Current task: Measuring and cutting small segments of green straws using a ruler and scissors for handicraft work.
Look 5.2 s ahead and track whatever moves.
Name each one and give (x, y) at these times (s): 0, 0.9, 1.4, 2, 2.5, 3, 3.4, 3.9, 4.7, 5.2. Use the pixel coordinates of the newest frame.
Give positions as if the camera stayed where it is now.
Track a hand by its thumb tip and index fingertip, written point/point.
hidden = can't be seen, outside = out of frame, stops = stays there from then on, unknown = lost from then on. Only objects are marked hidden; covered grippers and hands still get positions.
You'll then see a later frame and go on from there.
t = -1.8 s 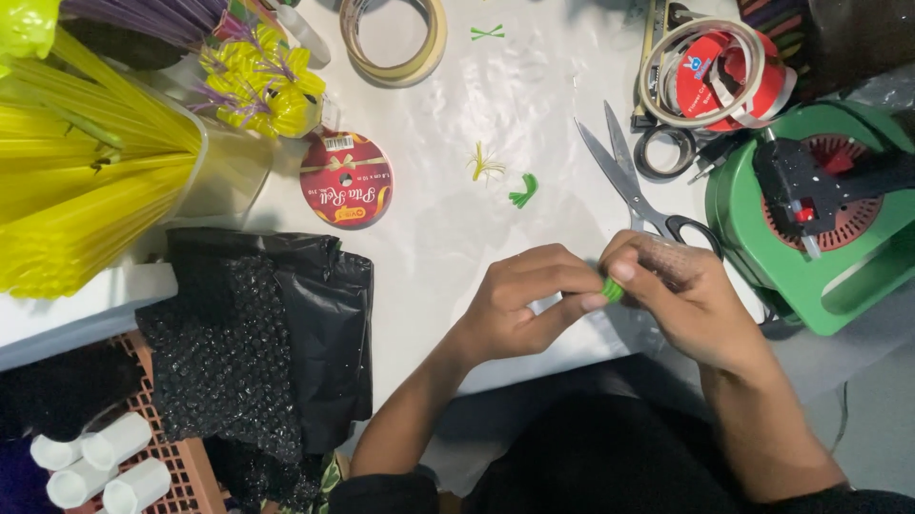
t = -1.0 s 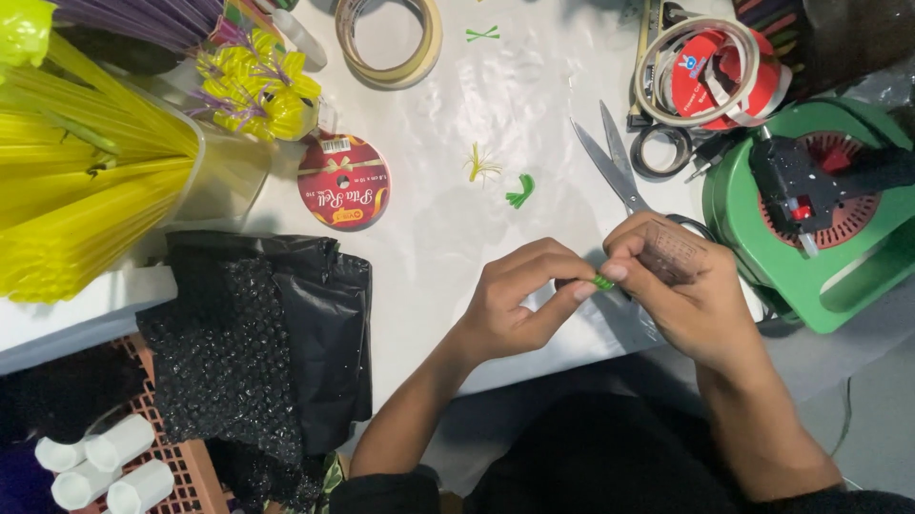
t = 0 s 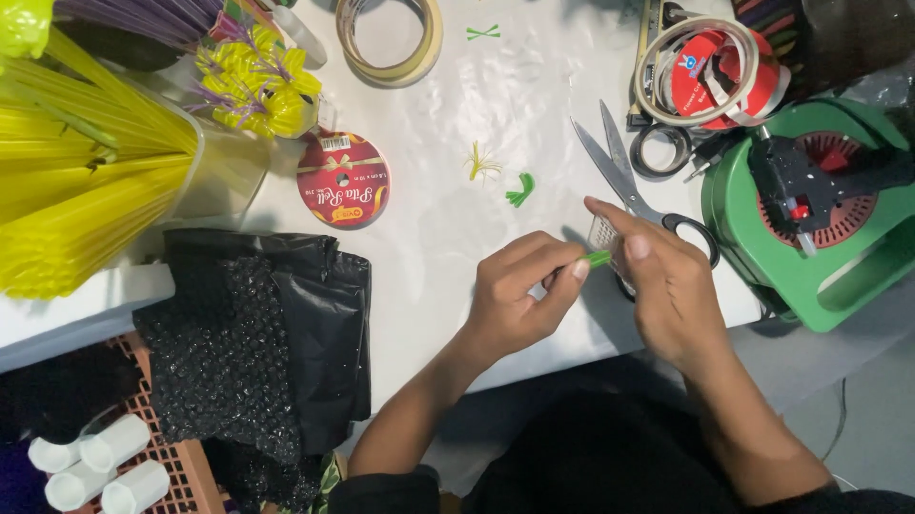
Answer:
fringed green straw piece: (598, 258) (605, 261) (609, 262) hidden hidden (604, 305) (611, 273) (613, 278) (616, 286) (605, 295)
clear plastic ruler: (609, 246) (593, 245) (598, 248) (604, 249) (597, 254) (654, 354) (606, 255) (649, 351) (603, 264) (647, 361)
left hand: (577, 260)/(584, 266) (587, 267)/(608, 268) (591, 270)/(602, 272) (595, 276)/(614, 272) (592, 281)/(608, 283) (586, 288)/(605, 295) (587, 275)/(601, 281) (595, 283)/(616, 283) (589, 282)/(607, 285) (596, 298)/(611, 303)
right hand: (637, 236)/(594, 203) (604, 257)/(584, 263) (609, 253)/(604, 271) (617, 252)/(596, 284) (610, 257)/(598, 289) (652, 244)/(634, 323) (588, 273)/(613, 276) (612, 265)/(592, 317) (592, 279)/(610, 290) (617, 262)/(614, 344)

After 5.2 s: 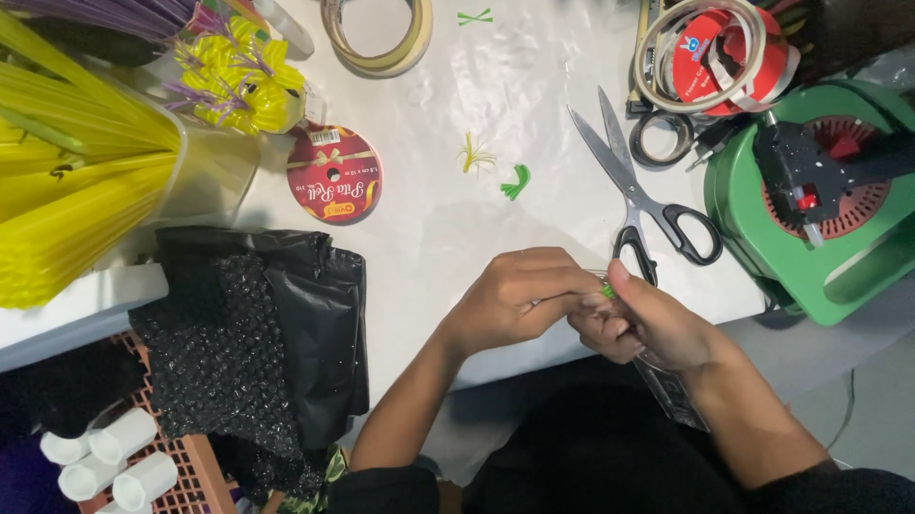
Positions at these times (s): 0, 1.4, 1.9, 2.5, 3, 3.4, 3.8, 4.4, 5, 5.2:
fringed green straw piece: (606, 290) (607, 278) (619, 273) (625, 277) (608, 291) (618, 289) (626, 263) (629, 271) (614, 278) (615, 278)
clear plastic ruler: (649, 357) (648, 359) (609, 250) (607, 249) (643, 345) (650, 332) (604, 249) (600, 245) (650, 349) (645, 343)
left hand: (596, 294)/(612, 298) (589, 284)/(607, 289) (590, 279)/(600, 286) (593, 278)/(609, 284) (590, 281)/(614, 286) (590, 280)/(607, 285) (594, 280)/(606, 286) (586, 272)/(599, 282) (587, 282)/(609, 279) (585, 276)/(602, 276)
right hand: (619, 255)/(616, 339) (626, 248)/(620, 331) (596, 270)/(612, 267) (597, 262)/(613, 270) (616, 256)/(589, 317) (672, 226)/(626, 289) (606, 257)/(612, 269) (602, 251)/(597, 270) (638, 244)/(622, 324) (652, 239)/(600, 304)

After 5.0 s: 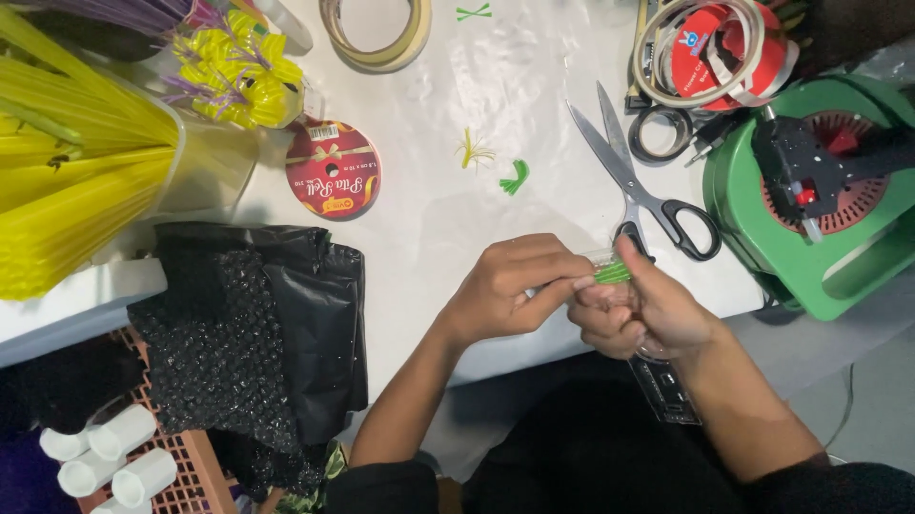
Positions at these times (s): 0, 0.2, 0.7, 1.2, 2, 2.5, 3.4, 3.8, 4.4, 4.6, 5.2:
fringed green straw piece: (612, 273) (612, 273) (619, 265) (605, 272) (592, 256) (618, 261) (604, 281) (597, 290) (602, 296) (602, 296) (610, 303)
clear plastic ruler: (648, 344) (642, 338) (591, 249) (640, 339) (619, 241) (601, 237) (631, 323) (623, 334) (624, 351) (626, 353) (630, 361)
left hand: (584, 277)/(606, 274) (582, 270)/(599, 271) (586, 271)/(608, 271) (590, 282)/(605, 281) (564, 263)/(574, 272) (585, 269)/(593, 268) (594, 279)/(608, 279) (589, 281)/(599, 288) (594, 287)/(603, 294) (593, 288)/(602, 295) (599, 298)/(611, 297)
right hand: (636, 239)/(620, 319) (649, 234)/(597, 299) (602, 256)/(592, 290) (628, 236)/(619, 322) (624, 247)/(608, 262) (594, 252)/(607, 254) (611, 259)/(582, 296) (595, 262)/(580, 295) (602, 263)/(584, 307) (603, 262)/(584, 307) (617, 269)/(579, 311)

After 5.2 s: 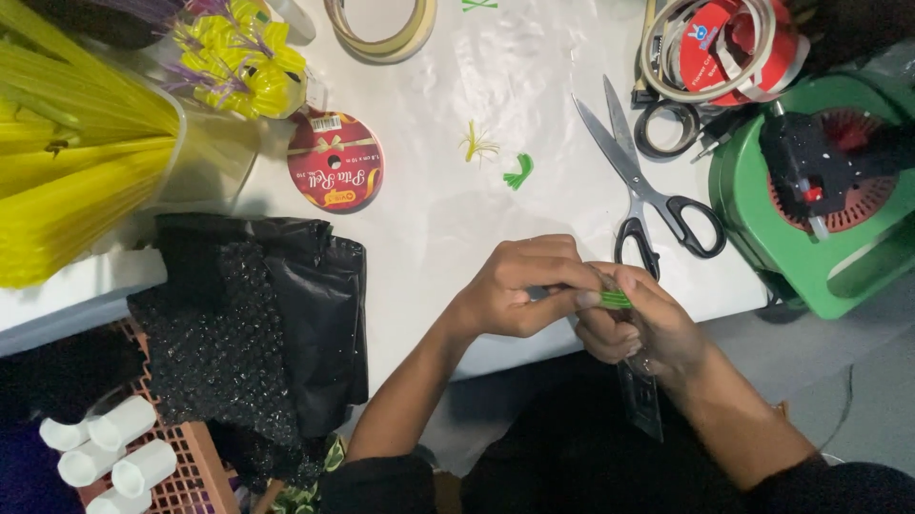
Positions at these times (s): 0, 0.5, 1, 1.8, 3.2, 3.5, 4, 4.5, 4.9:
fringed green straw piece: (613, 300) (614, 304) (615, 300) (606, 236) (599, 289) (602, 289) (599, 260) (590, 244) (585, 232)
clear plastic ruler: (633, 358) (638, 360) (640, 347) (596, 221) (631, 325) (632, 335) (660, 290) (590, 230) (654, 315)
left hand: (603, 295)/(615, 294) (595, 299)/(609, 300) (592, 303)/(600, 308) (588, 249)/(596, 248) (593, 277)/(602, 281) (592, 276)/(599, 281) (580, 262)/(586, 266) (586, 258)/(590, 265) (569, 238)/(576, 236)
right hand: (621, 266)/(582, 308) (634, 272)/(585, 321) (639, 256)/(602, 326) (614, 250)/(593, 243) (599, 260)/(593, 307) (604, 257)/(598, 312) (659, 209)/(631, 261) (603, 229)/(593, 272) (637, 256)/(619, 308)

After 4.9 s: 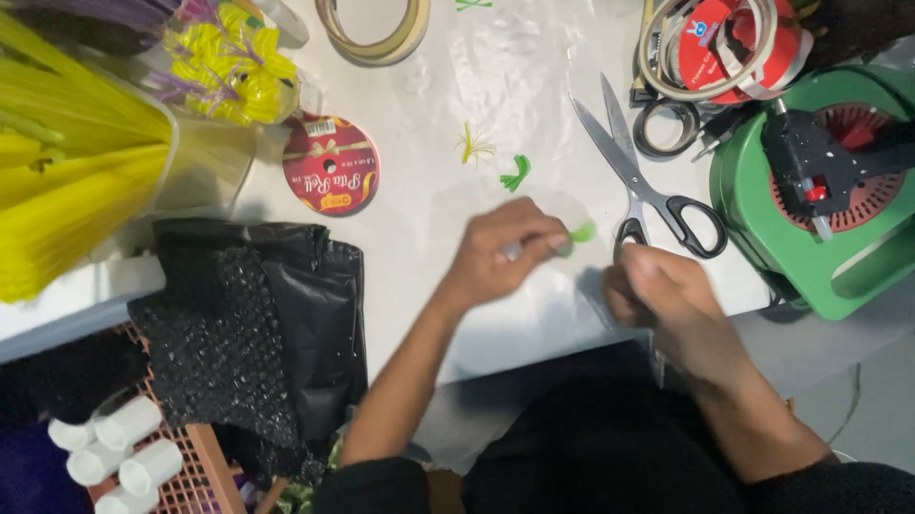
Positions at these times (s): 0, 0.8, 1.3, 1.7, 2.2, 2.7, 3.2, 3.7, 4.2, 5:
fringed green straw piece: (582, 233) (595, 249) (584, 238) (587, 260) (566, 231) (524, 175) (534, 193) (554, 192) (550, 180) (563, 205)
clear plastic ruler: (652, 317) (582, 225) (579, 224) (629, 331) (680, 303) (603, 307) (562, 297) stops
left hand: (566, 239)/(573, 237) (578, 257)/(583, 254) (570, 249)/(578, 250) (578, 259)/(592, 262) (543, 238)/(547, 243) (518, 191)/(516, 179) (528, 207)/(528, 198) (541, 208)/(544, 200) (538, 206)/(540, 192) (549, 216)/(551, 201)
right hand: (634, 258)/(617, 310) (607, 211)/(588, 266) (572, 242)/(583, 258) (600, 242)/(585, 310) (707, 201)/(674, 266) (517, 293)/(522, 251) (535, 234)/(548, 194) (540, 207)/(555, 158) (550, 197)/(562, 148) (584, 178)/(565, 200)

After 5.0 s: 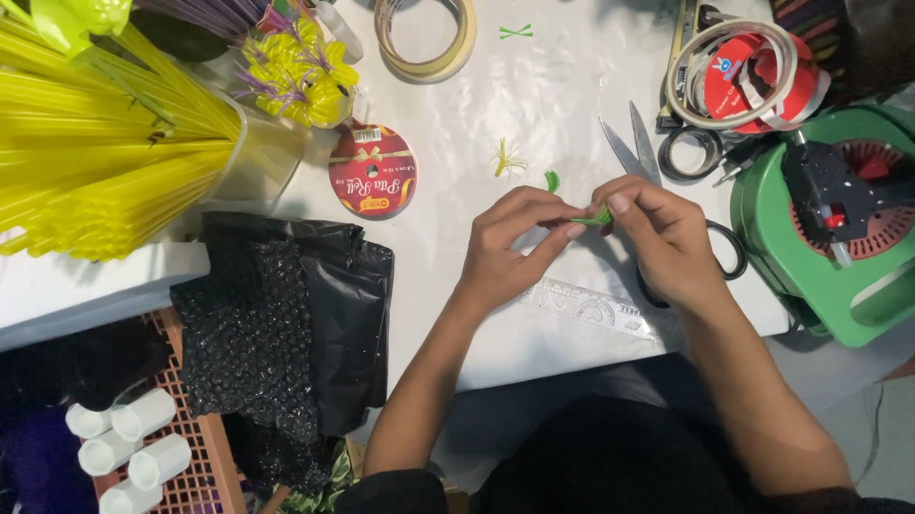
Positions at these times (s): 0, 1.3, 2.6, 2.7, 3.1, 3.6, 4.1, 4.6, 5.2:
fringed green straw piece: (593, 218) (596, 209) (598, 215) (599, 214) (593, 223) (587, 194) (599, 222) (594, 227) (594, 231)
left hand: (581, 227)/(584, 213) (578, 218)/(583, 208) (582, 223)/(587, 209) (583, 223)/(587, 209) (585, 229)/(588, 219) (567, 210)/(570, 208) (578, 223)/(581, 236) (587, 233)/(588, 241) (589, 237)/(590, 244)
right hand: (613, 195)/(594, 216) (596, 227)/(605, 188) (607, 206)/(613, 199) (607, 206)/(613, 200) (611, 214)/(602, 204) (680, 190)/(652, 138) (600, 226)/(606, 203) (590, 225)/(599, 209) (595, 227)/(597, 222)

